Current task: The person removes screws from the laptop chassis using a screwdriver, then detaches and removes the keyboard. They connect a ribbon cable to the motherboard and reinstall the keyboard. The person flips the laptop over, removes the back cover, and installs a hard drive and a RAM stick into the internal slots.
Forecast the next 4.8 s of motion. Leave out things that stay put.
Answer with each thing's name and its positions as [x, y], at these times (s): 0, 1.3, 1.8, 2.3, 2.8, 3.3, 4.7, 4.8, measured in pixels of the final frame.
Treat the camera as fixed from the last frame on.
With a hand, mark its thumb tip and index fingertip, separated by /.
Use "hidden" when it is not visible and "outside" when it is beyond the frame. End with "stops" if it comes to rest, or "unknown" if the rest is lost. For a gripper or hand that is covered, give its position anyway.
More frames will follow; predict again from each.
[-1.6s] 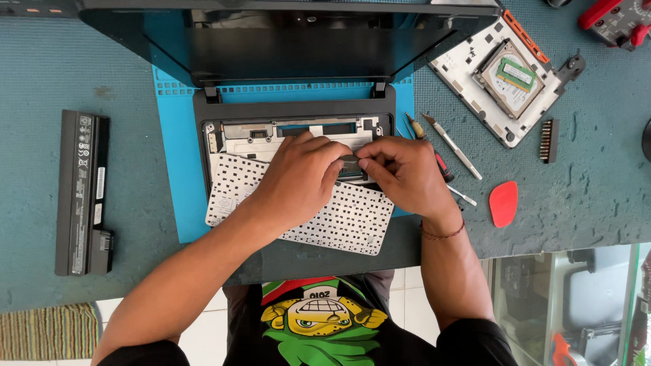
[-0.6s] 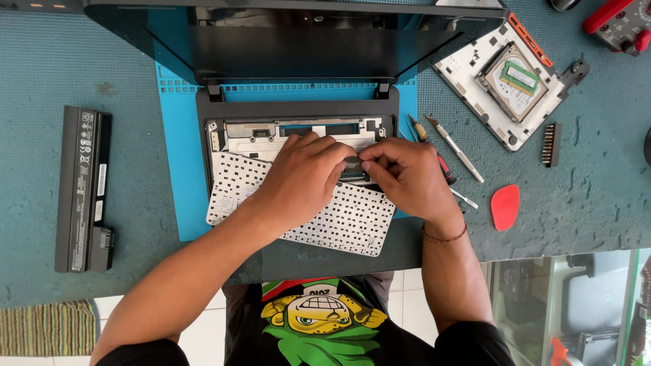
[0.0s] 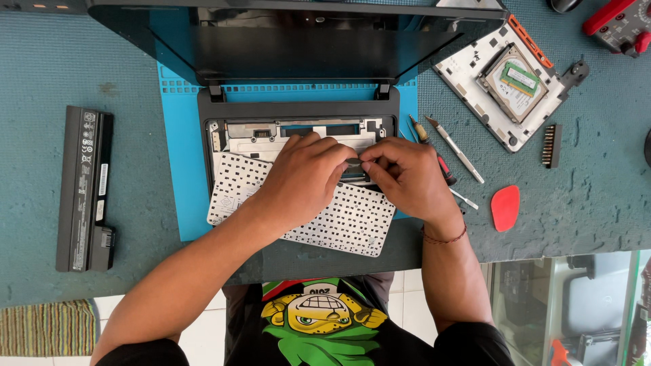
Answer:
right hand: [368, 163]/[361, 158] [371, 165]/[362, 161] [371, 165]/[364, 162] [364, 166]/[362, 164] [366, 172]/[362, 166] [360, 176]/[361, 165] stops

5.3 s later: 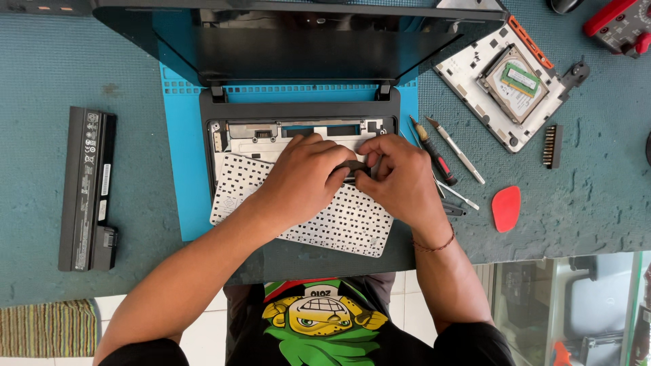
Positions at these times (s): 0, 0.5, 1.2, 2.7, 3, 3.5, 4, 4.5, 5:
laptop keyboard with black keys and silver backing: [302, 207] [302, 206] [307, 207] [306, 182] [304, 168] [301, 157] stops
left hand: [347, 170]/[348, 165] [348, 161]/[354, 152] [335, 164]/[339, 152] [233, 182]/[224, 154] [234, 157]/[218, 127] [232, 143]/[213, 111] [254, 159]/[219, 116] [252, 157]/[220, 122] [255, 158]/[221, 127]
right hand: [359, 173]/[363, 153] [363, 173]/[362, 155] [377, 172]/[372, 154] [384, 165]/[383, 158] [371, 143]/[375, 127] [360, 140]/[375, 115] [360, 144]/[370, 119] stops

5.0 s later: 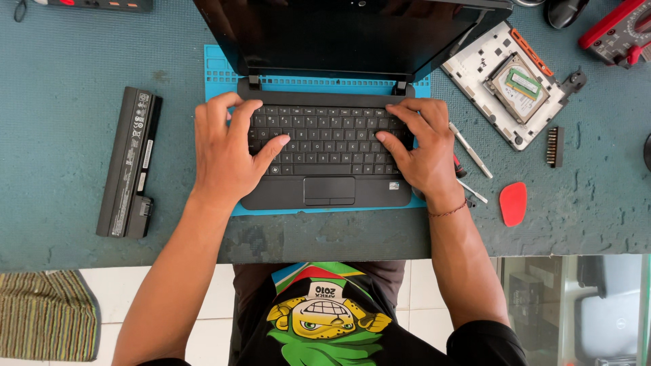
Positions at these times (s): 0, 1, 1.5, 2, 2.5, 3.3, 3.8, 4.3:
left hand: [286, 136]/[259, 107] [278, 134]/[260, 117] [282, 132]/[268, 120] [282, 133]/[273, 119] [337, 162]/[300, 114] [330, 149]/[323, 112] [338, 150]/[333, 115] [341, 154]/[338, 111]
right hand: [379, 130]/[389, 108] [377, 133]/[393, 114] [376, 133]/[395, 113] [377, 134]/[393, 117] [376, 137]/[388, 121] [366, 132]/[380, 111] [349, 128]/[355, 111] [367, 132]/[363, 117]

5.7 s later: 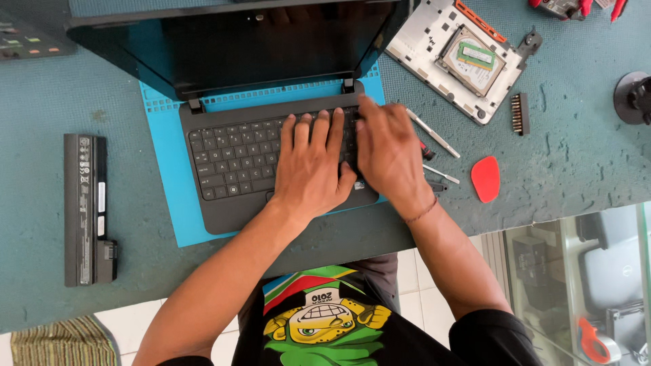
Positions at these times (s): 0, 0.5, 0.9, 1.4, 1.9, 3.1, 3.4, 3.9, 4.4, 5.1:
black HP laptop: [276, 138] [276, 138] [276, 138] [276, 138] [276, 138] [276, 138] [276, 137] [277, 132] [271, 146] [299, 284]
left hand: [343, 167]/[341, 113] [341, 165]/[349, 119] [343, 166]/[344, 125] [343, 168]/[343, 127] [346, 171]/[344, 124] [298, 185]/[290, 144] [250, 187]/[225, 149] [203, 143]/[183, 124] [197, 155]/[155, 132] [150, 243]/[140, 249]
right hand: [364, 121]/[359, 96] [370, 119]/[364, 115] [372, 139]/[374, 105] [372, 158]/[368, 117] [371, 169]/[370, 119] [361, 137]/[375, 107] [336, 142]/[366, 101] [346, 103]/[362, 94] [360, 104]/[369, 90] [398, 166]/[401, 157]

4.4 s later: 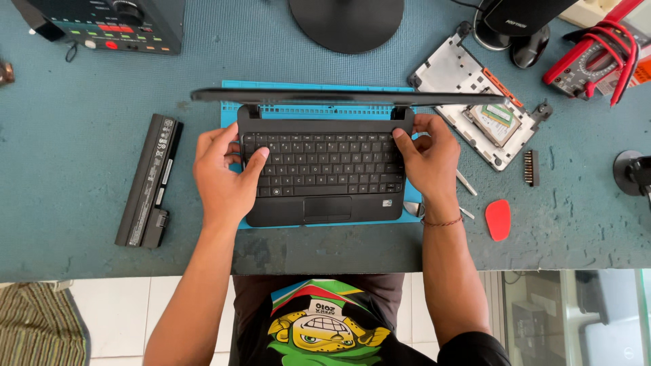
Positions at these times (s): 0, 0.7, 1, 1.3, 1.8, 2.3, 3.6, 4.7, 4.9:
black HP laptop: [325, 153] [342, 261] [343, 284] [341, 281] [330, 246] [326, 225] [324, 219] [322, 215] [321, 214]
left hand: [263, 149]/[236, 124] [229, 203]/[222, 205] [221, 218]/[217, 226] [233, 234]/[226, 237] [236, 250]/[239, 257] [242, 262]/[252, 264] [239, 262]/[252, 259] [262, 207]/[266, 206] [263, 205]/[268, 207]
right hand: [403, 133]/[412, 123] [436, 180]/[441, 171] [449, 195]/[458, 187] [452, 227]/[465, 223] [432, 264]/[433, 246] [411, 261]/[411, 257] [401, 271]/[396, 253] [396, 204]/[390, 196] [400, 205]/[389, 199]

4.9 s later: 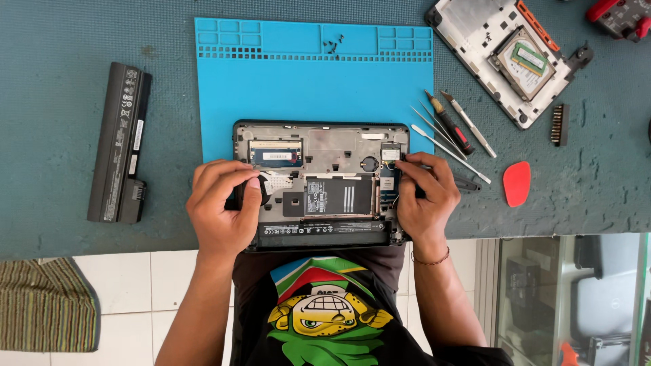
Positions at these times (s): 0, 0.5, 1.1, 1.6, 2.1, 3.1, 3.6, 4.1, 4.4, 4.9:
left hand: [253, 176]/[258, 177] [254, 176]/[260, 175] [254, 175]/[260, 174] [254, 176]/[260, 176] [250, 178]/[257, 178] [330, 199]/[325, 184] [350, 194]/[343, 179] [461, 128]/[464, 113] [483, 124]/[483, 113] [474, 132]/[482, 113]
right hand: [411, 172]/[398, 165] [418, 174]/[403, 170] [406, 175]/[409, 162] [403, 171]/[409, 162] [402, 171]/[402, 169] [374, 195]/[377, 197] [387, 198]/[390, 194] [544, 86]/[577, 53] [521, 97]/[559, 43] [512, 87]/[565, 34]

